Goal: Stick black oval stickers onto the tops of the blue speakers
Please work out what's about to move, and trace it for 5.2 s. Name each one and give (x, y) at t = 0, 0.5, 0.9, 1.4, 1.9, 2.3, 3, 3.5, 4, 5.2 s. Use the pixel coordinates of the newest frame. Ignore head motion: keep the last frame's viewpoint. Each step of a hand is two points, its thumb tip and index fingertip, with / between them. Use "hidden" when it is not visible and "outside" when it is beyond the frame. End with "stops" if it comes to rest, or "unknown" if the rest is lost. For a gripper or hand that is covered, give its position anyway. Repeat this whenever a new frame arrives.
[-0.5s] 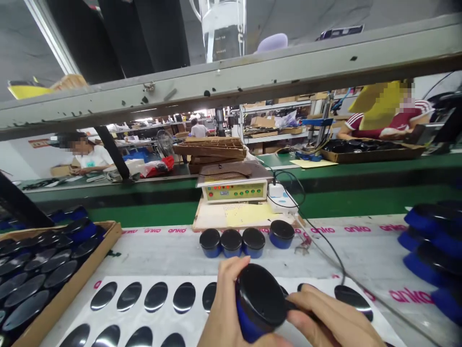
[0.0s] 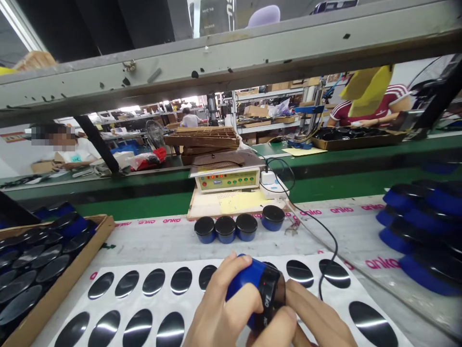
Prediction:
blue speaker with black top: (254, 293) (256, 305) (274, 252) (274, 238) stops
blue speaker with black top: hidden hidden hidden (446, 271) (299, 276) (256, 293) (267, 290) (273, 297) (229, 259) hidden
black charging cable: hidden (327, 234) (354, 231) (380, 231) (383, 229) (333, 230) (328, 235) (331, 233) (329, 229) hidden

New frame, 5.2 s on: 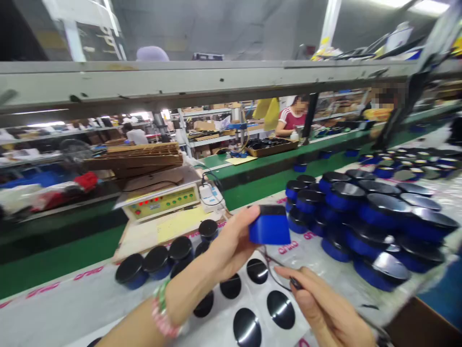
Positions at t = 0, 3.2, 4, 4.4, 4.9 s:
blue speaker with black top: (131, 271) (129, 271) (87, 289) (89, 291) (10, 326)
blue speaker with black top: (269, 226) (152, 297) stops
black charging cable: hidden (247, 240) (180, 261) stops
left hand: (258, 204)/(270, 207) (136, 281)/(130, 251) (102, 299)/(83, 254) (90, 299)/(81, 262) (141, 281)/(147, 247)
right hand: (297, 296)/(277, 274) (252, 208)/(263, 220) (80, 286)/(68, 279) (87, 283)/(91, 258) (175, 258)/(166, 246)

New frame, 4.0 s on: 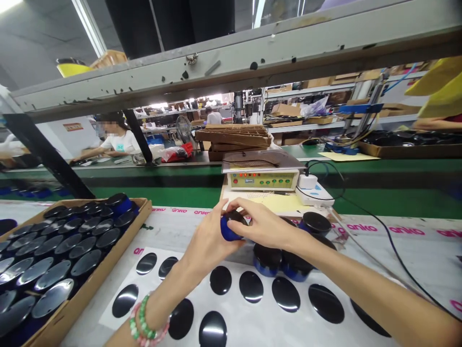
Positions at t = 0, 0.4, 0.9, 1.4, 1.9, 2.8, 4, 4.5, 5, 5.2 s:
blue speaker with black top: (232, 226) (227, 227) (186, 225) stops
blue speaker with black top: hidden hidden (262, 229) (255, 216) (261, 223) (193, 241) (193, 241) (193, 241) (264, 307) (283, 323)
blue speaker with black top: (267, 258) (267, 258) (267, 258) (267, 258) (267, 258) (246, 232) (265, 225) stops
black oval sticker: (286, 294) (286, 294) (286, 294) (286, 294) (286, 294) (286, 294) (278, 304) (296, 314) (323, 328) (297, 317)
left hand: (240, 239)/(228, 199) (225, 233)/(220, 204) (250, 239)/(257, 214) (263, 228)/(247, 193) (264, 236)/(259, 197) (233, 258)/(231, 225) (240, 310)/(245, 274) (230, 291)/(228, 261) (271, 328)/(247, 270) outside/(269, 285)
right hand: (233, 222)/(224, 213) (236, 221)/(230, 204) (287, 235)/(271, 220) (280, 220)/(265, 204) (257, 219)/(246, 214) (243, 250)/(237, 224) (292, 320)/(270, 305) unknown

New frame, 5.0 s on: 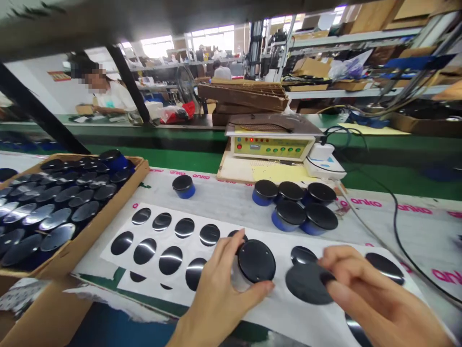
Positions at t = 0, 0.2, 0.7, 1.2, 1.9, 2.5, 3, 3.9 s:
blue speaker with black top: (255, 262) (270, 275) (271, 275) (270, 272) (262, 265) (210, 191) (182, 152) (182, 152)
blue speaker with black top: (319, 220) (319, 220) (319, 220) (319, 220) (319, 220) (319, 220) (332, 220) (311, 215)
blue speaker with black top: (289, 215) (289, 215) (289, 215) (289, 215) (289, 215) (289, 215) (289, 221) (234, 205)
black oval sticker: (310, 283) (284, 271) (274, 274) (273, 274) (261, 267) hidden hidden hidden
white sheet of black oval stickers: (227, 260) (227, 260) (227, 260) (227, 260) (227, 260) (232, 265) stops
left hand: (259, 277)/(242, 230) (286, 312)/(261, 244) (280, 307)/(260, 243) (279, 304)/(261, 241) (262, 283)/(277, 252) (225, 146)/(221, 139) (294, 237)/(300, 206) (238, 210)/(237, 182)
right hand: (323, 279)/(337, 292) (297, 260)/(300, 274) (287, 265)/(295, 281) (282, 262)/(293, 279) (325, 264)/(341, 279) (352, 329)/(332, 279) (332, 230)/(314, 208) (308, 202)/(304, 172)

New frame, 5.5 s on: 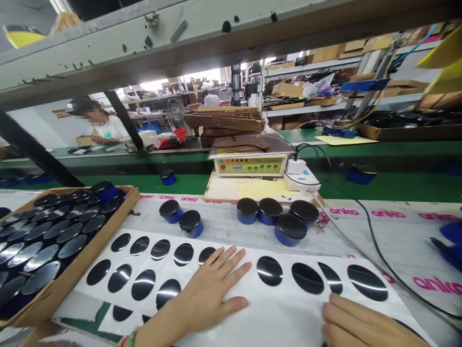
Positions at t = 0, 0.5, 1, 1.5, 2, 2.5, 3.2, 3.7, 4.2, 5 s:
blue speaker with black top: (191, 223) (191, 223) (247, 289) (257, 297) (255, 297) (258, 300) (187, 211) (162, 180) stops
blue speaker with black top: (248, 210) (248, 210) (248, 210) (248, 210) (248, 210) (248, 210) (248, 210) (248, 210) (255, 213) (273, 286)
black oval sticker: (308, 278) (308, 278) (308, 278) (308, 278) (308, 278) (308, 278) (308, 278) (313, 294) (353, 216) (372, 281)
white sheet of black oval stickers: (231, 289) (212, 284) (212, 284) (212, 284) (212, 284) (212, 284) (212, 284) (211, 283) (206, 284) (206, 284)
left hand: (246, 304)/(254, 266) (219, 269)/(226, 247) (246, 299)/(238, 257) (267, 325)/(251, 271) (266, 321)/(251, 270) (265, 333)/(268, 279) (204, 178)/(203, 170) (272, 338)/(287, 287) (271, 220)/(276, 211) (286, 327)/(277, 273)

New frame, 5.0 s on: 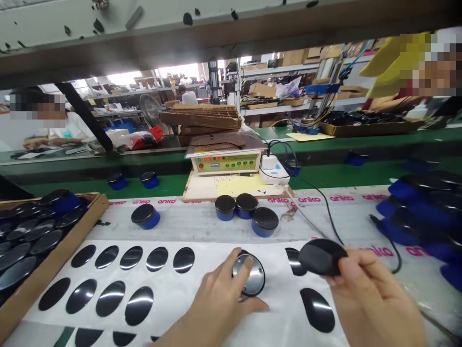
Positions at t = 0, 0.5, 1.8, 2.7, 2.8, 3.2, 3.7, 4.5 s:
blue speaker with black top: (265, 221) (265, 221) (269, 211) stops
blue speaker with black top: (249, 276) (263, 293) (162, 209) (165, 208) (194, 233) (243, 301) stops
black oval sticker: (323, 257) (275, 262) (270, 179) (256, 209) (255, 241) (254, 281) (260, 274) (259, 283)
left hand: (260, 312)/(251, 264) (242, 308)/(261, 278) (234, 230)/(237, 200) (174, 216)/(173, 196) (196, 242)/(195, 212) (260, 336)/(236, 265) (258, 333)/(257, 287) (245, 326)/(212, 253)
right hand: (338, 256)/(335, 259) (291, 261)/(290, 270) (260, 212)/(272, 186) (268, 212)/(276, 212) (267, 234)/(277, 241) (264, 265)/(272, 281) (272, 266)/(266, 275) (273, 272)/(273, 283)

